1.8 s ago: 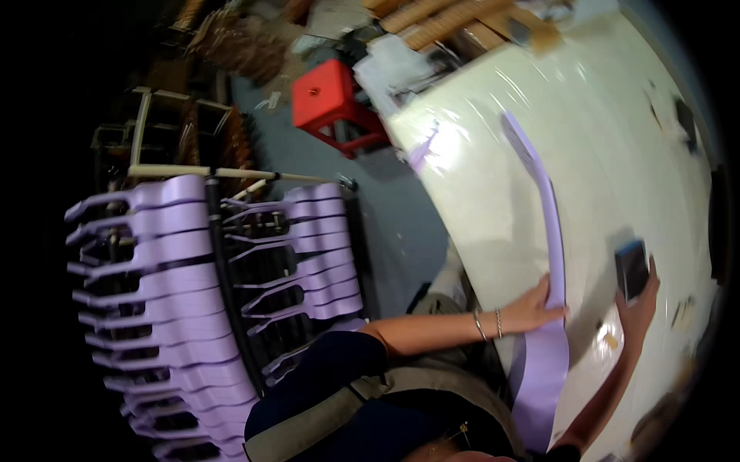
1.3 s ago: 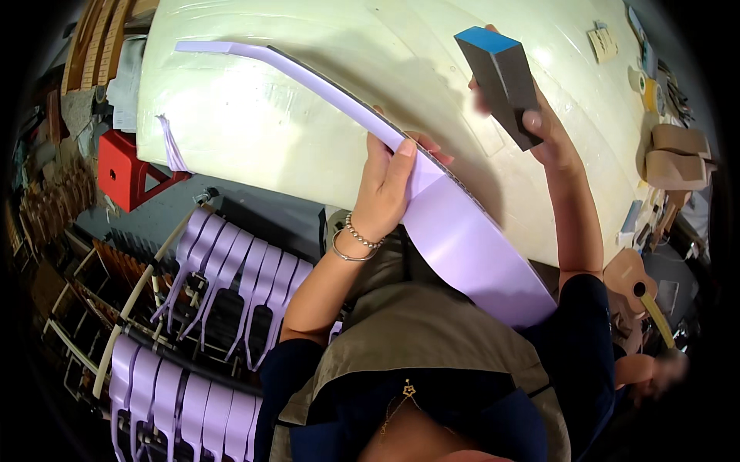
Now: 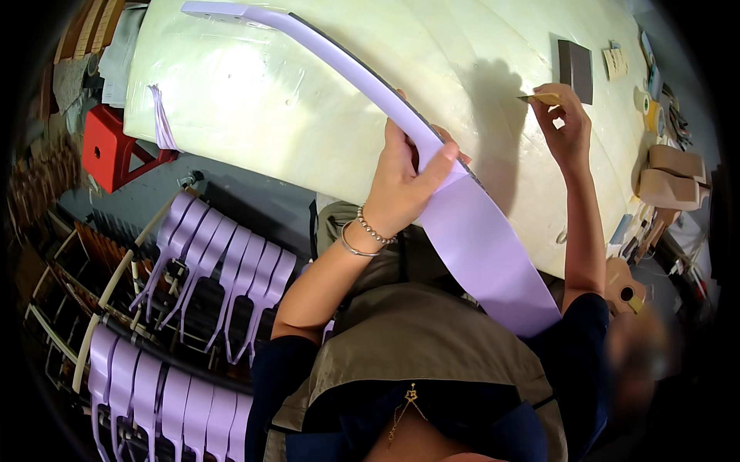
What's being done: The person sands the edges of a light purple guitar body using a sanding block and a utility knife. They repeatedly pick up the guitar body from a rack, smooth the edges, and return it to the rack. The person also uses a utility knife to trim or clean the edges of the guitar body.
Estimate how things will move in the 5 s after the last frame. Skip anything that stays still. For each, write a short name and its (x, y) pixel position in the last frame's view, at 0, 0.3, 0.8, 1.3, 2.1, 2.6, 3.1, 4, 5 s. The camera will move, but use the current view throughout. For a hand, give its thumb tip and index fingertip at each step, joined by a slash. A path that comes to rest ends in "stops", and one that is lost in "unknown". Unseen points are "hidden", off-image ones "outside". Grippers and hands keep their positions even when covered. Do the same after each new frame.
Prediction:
dark sanding block with blue sides: (576, 72) (576, 72) (576, 72) (576, 72) (576, 72) (576, 69) (514, 155) (480, 139) (341, 34)
utility knife blade with yellow handle: (541, 99) (519, 84) (487, 96) (521, 156) (531, 170) (498, 22) stops
left hand: (450, 145)/(405, 95) (430, 134)/(415, 96) (392, 129)/(411, 92) (384, 126)/(417, 100) (390, 121)/(405, 95) (445, 149)/(398, 98) (402, 121)/(400, 95) (396, 122)/(404, 100) (413, 128)/(415, 97)
right hand: (533, 98)/(539, 90) (475, 92)/(469, 75) (441, 105)/(431, 96) (483, 165)/(476, 148) (498, 174)/(490, 164) (568, 71)/(598, 52) (512, 176)/(507, 122) (477, 149)/(478, 101) (337, 16)/outside

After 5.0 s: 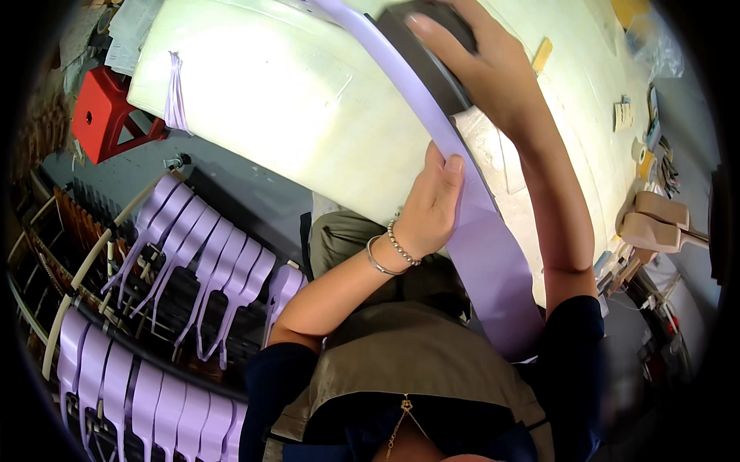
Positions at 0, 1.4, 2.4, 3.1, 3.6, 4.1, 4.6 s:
light purple ukulele: (474, 214) (417, 59) (442, 102) (476, 108) (481, 113) (455, 105) (490, 112)
dark sanding block with blue sides: (425, 55) (561, 221) (532, 220) (517, 121) (526, 181) (524, 192) (550, 195)
left hand: (454, 160)/(451, 126) (479, 114)/(491, 116) (512, 31)/(483, 3) (596, 78)/(537, 15) (613, 99)/(538, 17) (557, 25)/outside (466, 189)/(432, 141)
right hand: (428, 36)/(438, 17) (564, 214)/(569, 183) (515, 230)/(530, 200) (498, 117)/(512, 70) (515, 188)/(521, 145) (513, 204)/(516, 163) (560, 121)/(555, 101)

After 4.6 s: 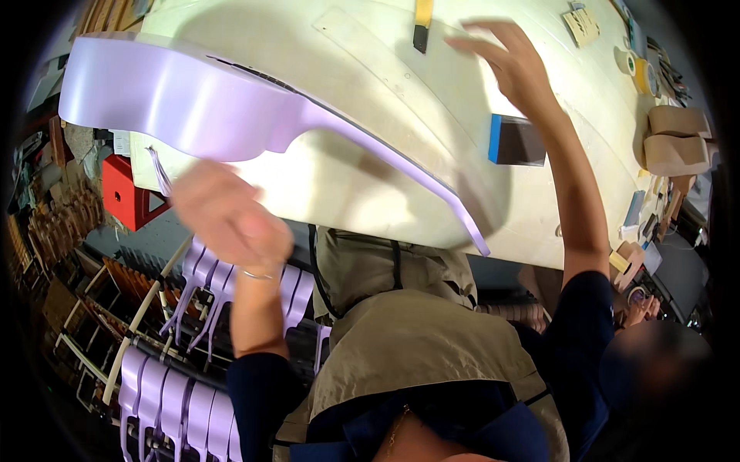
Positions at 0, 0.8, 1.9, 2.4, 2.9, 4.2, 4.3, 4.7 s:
light purple ukulele: (277, 120) (295, 125) (298, 121) (306, 122) (312, 121) stops
utility knife blade with yellow handle: (423, 20) (430, 74) (336, 62) (293, 91) (296, 92) (330, 97) (315, 89) (308, 84)
left hand: (254, 195)/(246, 168) (343, 113)/(356, 93) (357, 97)/(360, 101) (364, 103)/(374, 103) (371, 104)/(365, 101) stops
right hand: (485, 58)/(461, 40) (407, 101)/(415, 80) (364, 74)/(352, 66) (350, 85)/(351, 78) (350, 87)/(355, 79) (355, 86)/(355, 81) (343, 84)/(344, 77) (336, 80)/(335, 74)

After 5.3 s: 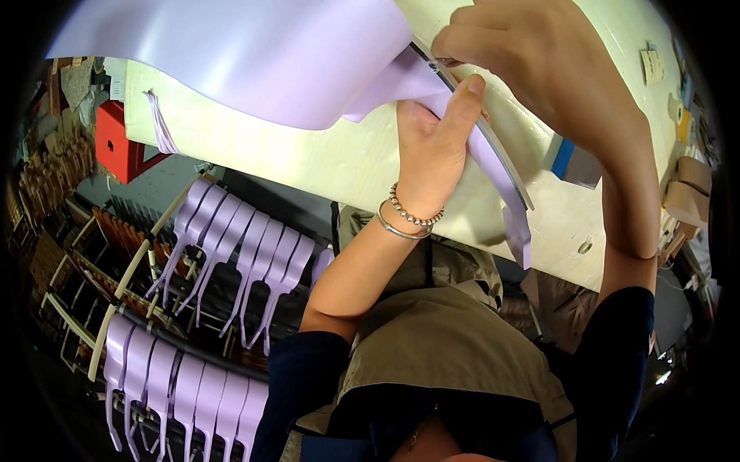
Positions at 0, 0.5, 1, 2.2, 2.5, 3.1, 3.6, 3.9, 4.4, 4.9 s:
light purple ukulele: (379, 81) (381, 81) (383, 79) (416, 157) (450, 376) (367, 325) (327, 301) (323, 299) (306, 292) (301, 283)
utility knife blade with yellow handle: (446, 62) (447, 59) (442, 51) (557, 94) stops
left hand: (477, 82)/(463, 82) (479, 85)/(463, 80) (480, 82)/(465, 82) (458, 164)/(473, 128) (445, 387)/(459, 360) (400, 271)/(395, 259) (379, 184)/(372, 176) (392, 203)/(392, 192) (379, 181)/(380, 167) (368, 199)/(372, 186)
right hand: (478, 63)/(475, 56) (475, 62)/(476, 53) (479, 73)/(473, 53) (397, 300)/(412, 247) (376, 407)/(400, 394) (349, 317)/(346, 313) (307, 289)/(300, 280) (302, 289)/(291, 279) (286, 284)/(280, 277) (281, 287)/(278, 278)

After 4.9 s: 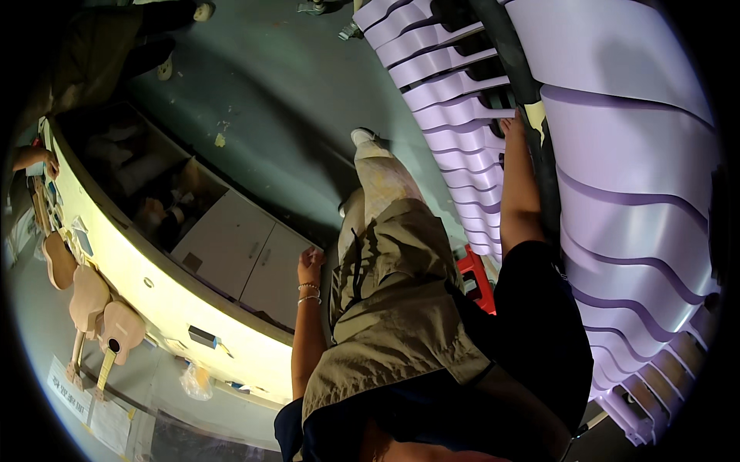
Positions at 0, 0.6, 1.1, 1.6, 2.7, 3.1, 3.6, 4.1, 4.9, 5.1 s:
light purple ukulele: (476, 137) (478, 137) (462, 155) (273, 335) (273, 399) (288, 404) (301, 420) (299, 423) (319, 382) (322, 371)
small roll of tape: (148, 282) (148, 282) (148, 282) (148, 282) (148, 282) (148, 282) (148, 282) (148, 282) (150, 270) (158, 294)
left hand: (315, 250)/(312, 246) (318, 260)/(315, 255) (321, 244)/(316, 238) (312, 272)/(296, 254) (288, 428)/(285, 416) (299, 438)/(299, 426) (326, 435)/(321, 426) (326, 435)/(319, 422) (337, 403)/(329, 392) (335, 386)/(328, 377)
right hand: (509, 105)/(506, 109) (525, 131)/(526, 134) (476, 163)/(485, 159) (276, 344)/(255, 320) (186, 324)/(209, 328) (197, 331)/(220, 329) (203, 347)/(228, 343) (204, 360)/(230, 350) (157, 265)/(147, 266) (163, 289)/(161, 283)

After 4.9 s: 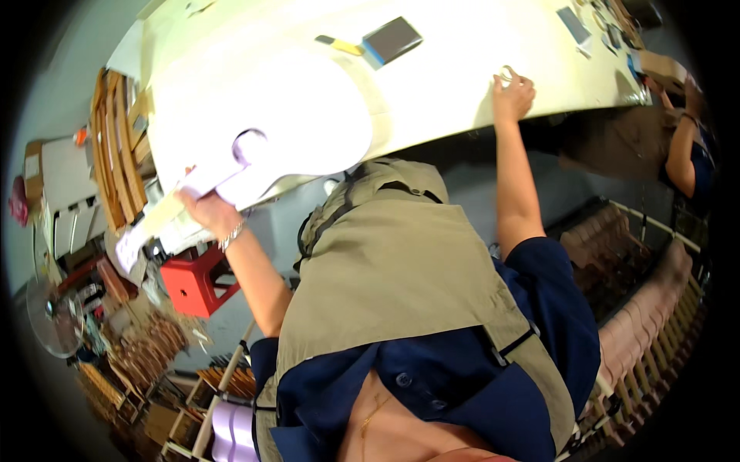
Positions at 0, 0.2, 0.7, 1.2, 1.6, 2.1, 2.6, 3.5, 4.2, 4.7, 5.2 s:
light purple ukulele: (220, 169) (220, 159) (213, 171) (213, 171) (213, 171) (213, 171) (215, 167) (211, 195) (222, 178) (213, 217) (208, 244)
small roll of tape: (506, 76) (490, 63) (356, 151) (374, 177) (466, 93) (452, 85) stops
left hand: (175, 189)/(188, 167) (189, 169)/(200, 155) (329, 169)/(316, 154) (347, 184)/(341, 187) (336, 169)/(331, 168) (301, 139)/(256, 135) (185, 177)/(192, 167) (158, 201)/(157, 189) (148, 280)/(120, 217) (161, 278)/(159, 249) (205, 247)/(209, 231)
right hand: (497, 79)/(509, 73) (485, 69)/(488, 70) (370, 162)/(366, 155) (369, 172)/(367, 166) (461, 92)/(468, 78) (438, 75)/(444, 59) (382, 81)/(357, 83) (387, 92)/(374, 106) (365, 128)/(366, 100) (367, 143)/(366, 92) (318, 212)/(286, 111)

